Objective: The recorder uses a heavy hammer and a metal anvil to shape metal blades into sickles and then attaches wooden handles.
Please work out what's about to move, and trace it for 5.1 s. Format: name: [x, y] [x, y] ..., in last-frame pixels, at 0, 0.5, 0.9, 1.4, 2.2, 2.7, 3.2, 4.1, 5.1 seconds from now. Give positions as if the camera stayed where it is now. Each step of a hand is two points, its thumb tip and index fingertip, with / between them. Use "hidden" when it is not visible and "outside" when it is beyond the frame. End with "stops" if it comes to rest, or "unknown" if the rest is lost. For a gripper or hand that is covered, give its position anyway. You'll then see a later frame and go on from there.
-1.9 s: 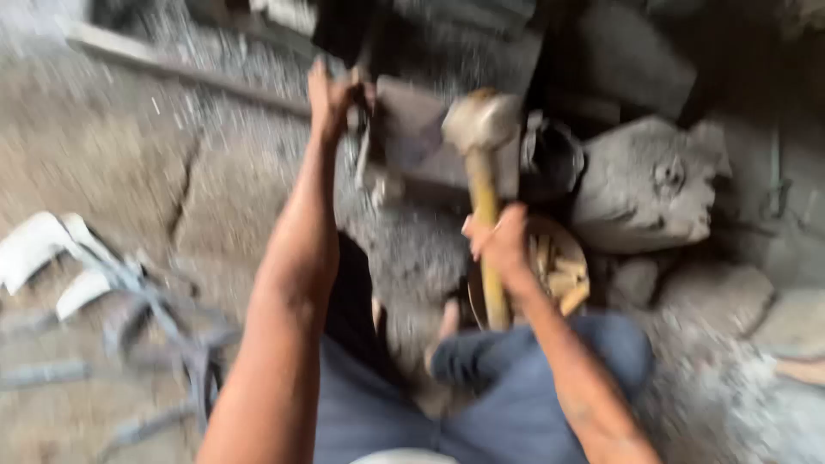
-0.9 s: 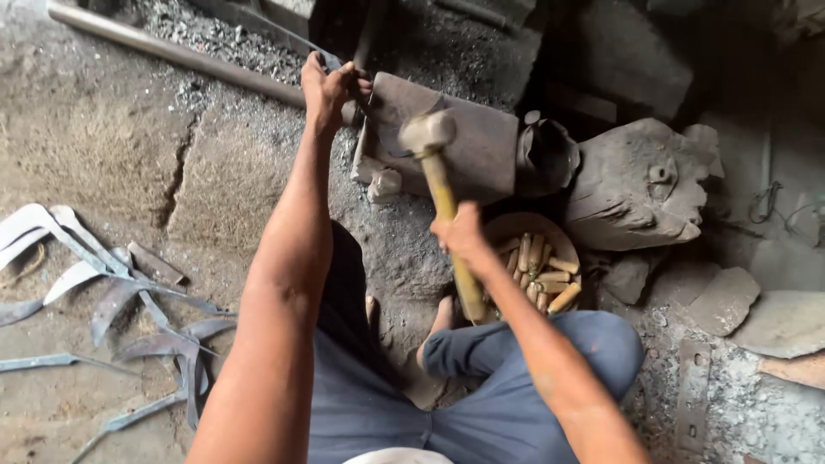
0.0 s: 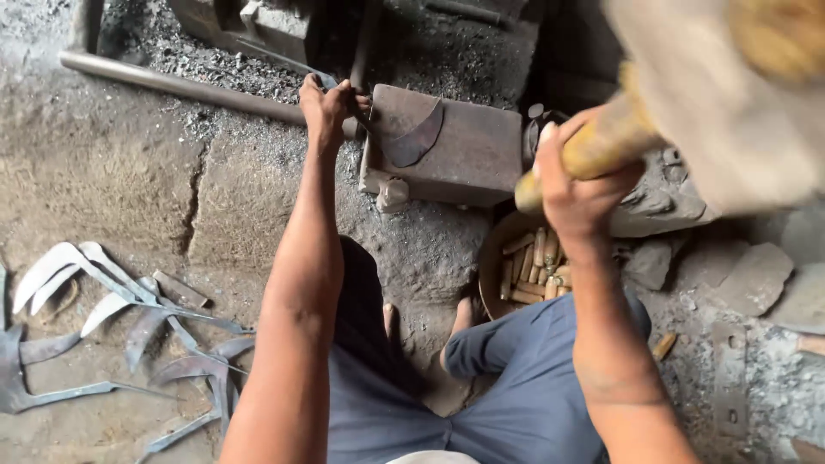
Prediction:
heavy hammer with yellow handle: [644, 116] [579, 128] [483, 177] [476, 177] [555, 134] [493, 182] [481, 173] [634, 127] [527, 190]
curved metal sickle blade: [367, 125] [370, 128] [367, 124] [371, 117] [372, 127] [371, 133] [368, 126] [368, 129] [385, 136]
left hand: [343, 76]/[333, 78] [345, 74]/[339, 76] [344, 70]/[338, 68] [346, 75]/[342, 73] [346, 80]/[344, 84] [350, 82]/[347, 85] [349, 85]/[347, 85] [355, 85]/[351, 90] [360, 50]/[357, 46]
right hand: [542, 131]/[554, 133] [536, 159]/[537, 171] [470, 210]/[479, 213] [492, 184]/[504, 187] [520, 180]/[529, 189] [491, 215]/[506, 215] [473, 204]/[487, 196] [562, 135]/[564, 146] [522, 218]/[530, 212]

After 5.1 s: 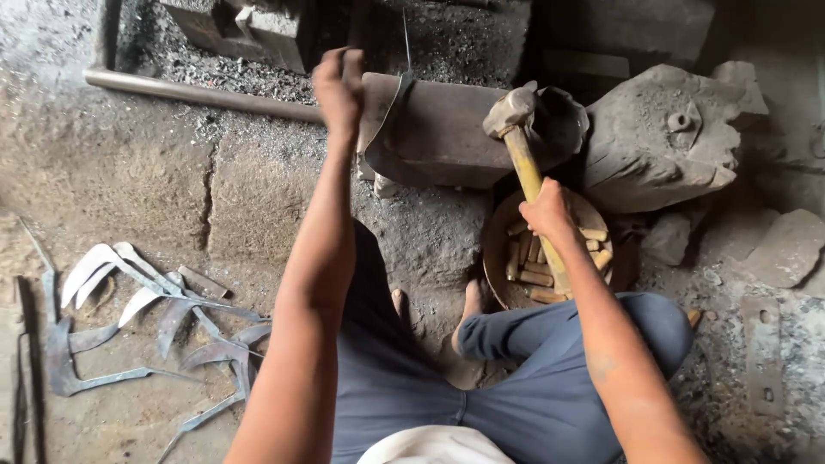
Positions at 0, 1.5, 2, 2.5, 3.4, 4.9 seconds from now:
heavy hammer with yellow handle: [528, 174] [807, 189] [510, 232] outside [580, 158] hidden
curved metal sickle blade: [384, 131] [416, 164] [409, 156] [414, 161] [417, 152] [415, 153]
left hand: [353, 52]/[351, 49] [419, 190]/[413, 200] [406, 167]/[418, 178] [397, 172]/[410, 171] [396, 168]/[409, 165] [402, 193]/[403, 200]
right hand: [526, 202]/[533, 196] [628, 137]/[660, 142] [492, 223]/[502, 218] [691, 157]/[739, 157] [525, 153]/[535, 156] [645, 137]/[644, 165]

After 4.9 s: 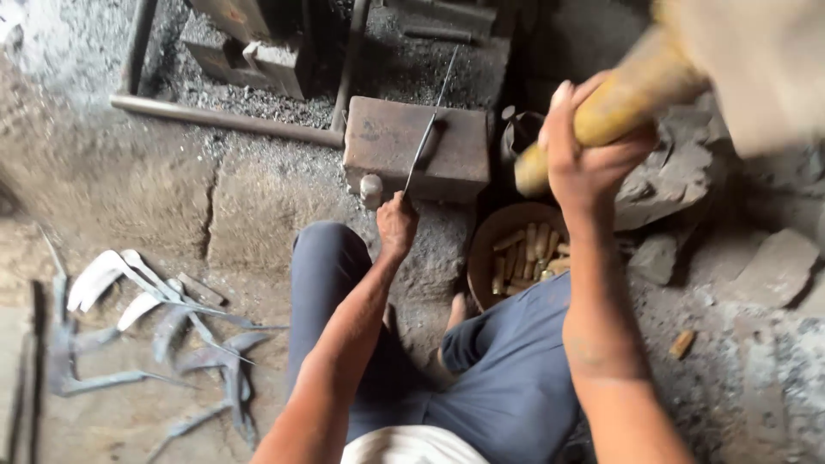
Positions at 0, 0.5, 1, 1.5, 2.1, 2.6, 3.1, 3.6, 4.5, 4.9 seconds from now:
heavy hammer with yellow handle: [651, 84] [482, 191] [494, 216] [452, 190] [431, 193] [453, 182] [460, 187] stops
curved metal sickle blade: [415, 165] [410, 164] [396, 167] [396, 200] [388, 206] [393, 214] [382, 227] [376, 242] [416, 217] [431, 250]
left hand: [405, 199]/[406, 205] [405, 205]/[406, 206] [395, 195]/[397, 189] [383, 221]/[381, 209] [378, 231]/[377, 223] [377, 240]/[374, 232] [341, 230]/[382, 228] [361, 243]/[386, 228] [392, 245]/[387, 226] [394, 257]/[419, 258]
right hand: [541, 96]/[546, 117] [476, 208]/[486, 206] [475, 210]/[491, 209] [491, 139]/[478, 167] [456, 166]/[466, 184] [462, 151]/[472, 180] [507, 173]/[511, 203] [502, 292]/[509, 290] [638, 95]/[638, 95] [669, 80]/[647, 95]

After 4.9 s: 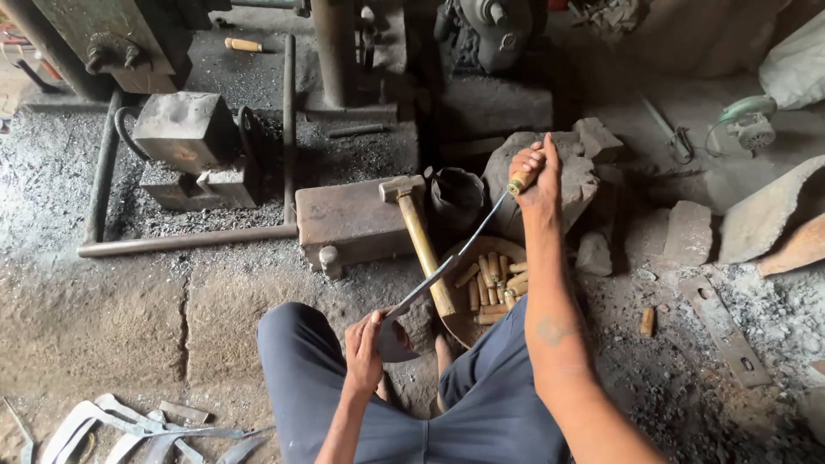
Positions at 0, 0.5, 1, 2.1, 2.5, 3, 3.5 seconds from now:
heavy hammer with yellow handle: [418, 236] [418, 236] [418, 236] [430, 231] [419, 235] [400, 218] [409, 156]
curved metal sickle blade: [407, 302] [405, 303] [417, 291] [339, 255] hidden hidden hidden
wooden sickle handle: [527, 174] [512, 175] [455, 191] [349, 216] [359, 225] [376, 229] [377, 232]
left hand: [376, 315]/[398, 312] [376, 317]/[401, 315] [410, 316]/[414, 308] [369, 202]/[361, 221] [382, 219]/[375, 228] [396, 224]/[386, 235] [395, 228]/[388, 238]
right hand: [552, 134]/[541, 147] [539, 134]/[531, 151] [459, 141]/[457, 157] [425, 248]/[438, 240] [405, 211]/[409, 218] [394, 219]/[402, 217] [404, 177]/[408, 170]

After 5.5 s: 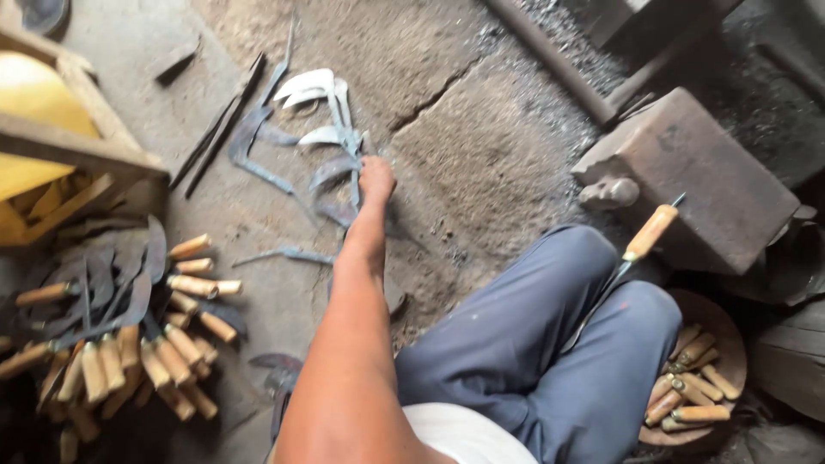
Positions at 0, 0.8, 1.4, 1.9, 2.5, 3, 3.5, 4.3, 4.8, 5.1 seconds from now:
heavy hammer with yellow handle: hidden outside outside outside [719, 342] [824, 438] [651, 274] [672, 307] [650, 265] [697, 311]
curved metal sickle blade: [597, 303] [597, 303] [597, 303] [597, 303] [597, 303] [551, 297] [545, 298] [535, 301] hidden hidden
wooden sickle handle: [651, 232] [651, 232] [651, 232] [651, 232] [651, 232] [619, 240] [626, 246] [633, 221] [629, 220] [638, 228]
short flat metal bar: [365, 152] [436, 123] [754, 219] [730, 210] [641, 187] [491, 111] stops
left hand: [387, 167]/[377, 162] [444, 131]/[442, 125] [725, 222]/[748, 214] [714, 219]/[727, 206] [639, 150]/[659, 138] [624, 247]/[602, 237] [629, 257]/[612, 249] [637, 229]/[614, 228] [636, 230]/[617, 230] [660, 241]/[642, 242]

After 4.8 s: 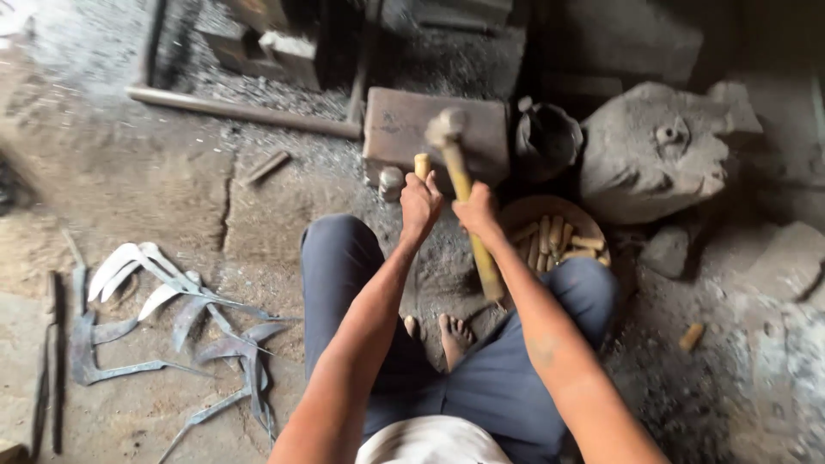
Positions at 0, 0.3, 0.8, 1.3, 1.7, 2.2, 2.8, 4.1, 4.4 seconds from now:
heavy hammer with yellow handle: [462, 184] [501, 191] [624, 165] [491, 184] [507, 234] [699, 45] [513, 140] [479, 176] [479, 176]
curved metal sickle blade: hidden hidden hidden hidden hidden [439, 263] [437, 264] [421, 198] [406, 175]
wooden sickle handle: [421, 168] [424, 171] [433, 179] [436, 175] [431, 155] [450, 158] [449, 160] [432, 117] [426, 95]
left hand: [433, 169]/[424, 179] [446, 166]/[440, 175] [455, 176]/[445, 184] [454, 179]/[450, 180] [452, 163]/[432, 153] [448, 166]/[452, 193] [442, 166]/[451, 194] [417, 152]/[418, 168] [400, 170]/[413, 174]
right hand: [459, 200]/[468, 197] [481, 209]/[494, 208] [541, 191]/[544, 197] [463, 220]/[477, 216] [485, 231]/[498, 235] [731, 55]/[641, 80] [490, 151]/[500, 148] [414, 240]/[423, 227] [464, 170]/[474, 160]

